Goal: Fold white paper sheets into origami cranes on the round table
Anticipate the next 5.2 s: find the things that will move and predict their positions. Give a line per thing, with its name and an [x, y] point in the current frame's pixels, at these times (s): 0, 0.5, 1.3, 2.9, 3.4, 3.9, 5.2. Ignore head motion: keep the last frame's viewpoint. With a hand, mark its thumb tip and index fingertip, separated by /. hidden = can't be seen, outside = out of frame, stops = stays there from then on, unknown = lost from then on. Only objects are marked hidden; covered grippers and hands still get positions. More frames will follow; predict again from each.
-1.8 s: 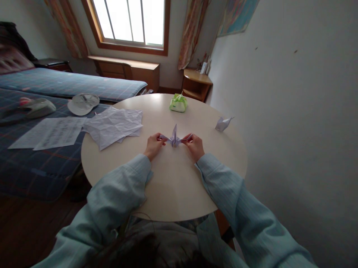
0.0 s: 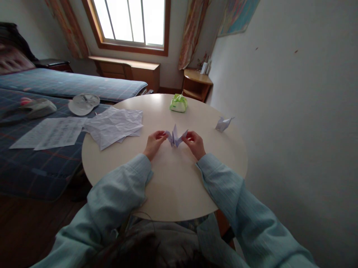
white origami paper crane: [175, 139] [175, 140] [176, 140] [177, 145] [178, 149] stops
left hand: [169, 135]/[168, 134] [171, 139]/[170, 135] [172, 135]/[170, 135] [172, 142]/[173, 142] [175, 145]/[175, 146] stops
right hand: [182, 137]/[183, 136] [180, 139]/[182, 137] [187, 132]/[183, 135] [190, 132]/[177, 141] [193, 129]/[180, 141] [188, 131]/[177, 137] [179, 141]/[178, 140]

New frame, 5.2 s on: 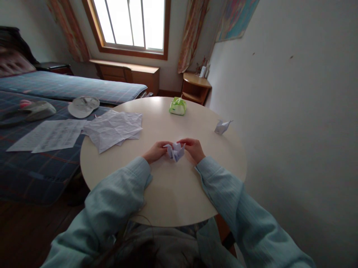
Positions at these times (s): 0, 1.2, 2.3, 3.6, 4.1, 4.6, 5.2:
left hand: [173, 150]/[176, 149] [173, 149]/[176, 148] [172, 146]/[174, 141] [168, 142]/[172, 139] [172, 141]/[173, 141] [174, 147]/[175, 145] [175, 148]/[174, 148]
right hand: [179, 144]/[177, 143] [182, 142]/[178, 142] [182, 145]/[185, 142] [181, 142]/[183, 142] stops

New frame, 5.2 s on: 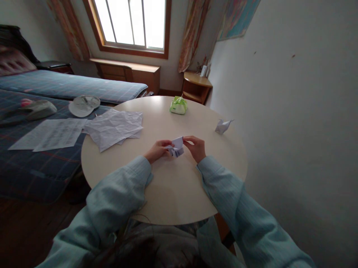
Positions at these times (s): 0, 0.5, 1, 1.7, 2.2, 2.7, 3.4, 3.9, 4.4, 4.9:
white origami paper crane: [177, 147] [176, 147] [175, 147] [173, 150] [172, 150] [170, 150] [174, 148] [175, 141] [178, 138] [178, 141]
left hand: [175, 147]/[175, 147] [175, 147]/[175, 146] [175, 145]/[175, 145] [174, 143]/[174, 144] [174, 142]/[173, 143] [173, 142]/[172, 142] [173, 147]/[174, 139] [177, 149]/[178, 145] [177, 145]/[179, 144] [176, 146]/[175, 147]

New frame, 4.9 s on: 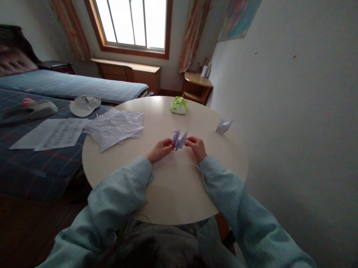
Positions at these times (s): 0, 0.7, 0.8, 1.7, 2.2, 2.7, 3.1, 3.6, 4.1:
white origami paper crane: [179, 141] [179, 140] [179, 140] [175, 137] [176, 140] [176, 139] [174, 139] stops
left hand: [177, 146]/[176, 147] [174, 145]/[174, 145] [174, 146]/[174, 145] [170, 143]/[169, 142] [173, 146]/[172, 144] [171, 145]/[173, 144] [168, 142]/[169, 138] stops
right hand: [185, 141]/[184, 141] [185, 143]/[184, 144] [185, 143]/[185, 144] [184, 138]/[183, 137] [182, 140]/[182, 137] [184, 140]/[183, 139] [183, 138]/[181, 141] [179, 147]/[178, 143] [182, 143]/[177, 147]

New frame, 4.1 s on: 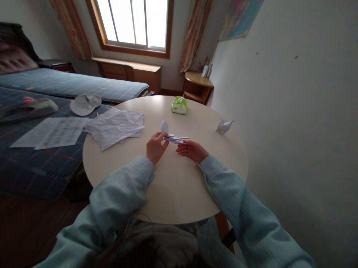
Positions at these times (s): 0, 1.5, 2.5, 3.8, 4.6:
left hand: [167, 140]/[169, 136] [173, 138]/[171, 146] [175, 141]/[175, 145] [174, 137]/[173, 144] [174, 136]/[173, 144]
right hand: [182, 142]/[178, 146] [184, 140]/[182, 137] [187, 139]/[184, 140] stops

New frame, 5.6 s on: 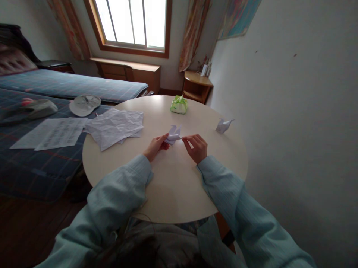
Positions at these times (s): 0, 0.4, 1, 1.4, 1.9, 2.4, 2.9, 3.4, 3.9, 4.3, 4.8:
white origami paper crane: [173, 136] [174, 136] [174, 137] [176, 138] [176, 138] [175, 137] [174, 136] [175, 142] [175, 146] [176, 146] [176, 141]
left hand: [170, 134]/[170, 142] [170, 133]/[169, 142] [170, 134]/[169, 142] [171, 135]/[170, 142] [172, 135]/[172, 143] [172, 136]/[171, 142] [172, 136]/[171, 140] [174, 143]/[175, 142] [173, 140]/[172, 140] [172, 140]/[171, 141] [168, 141]/[168, 141]

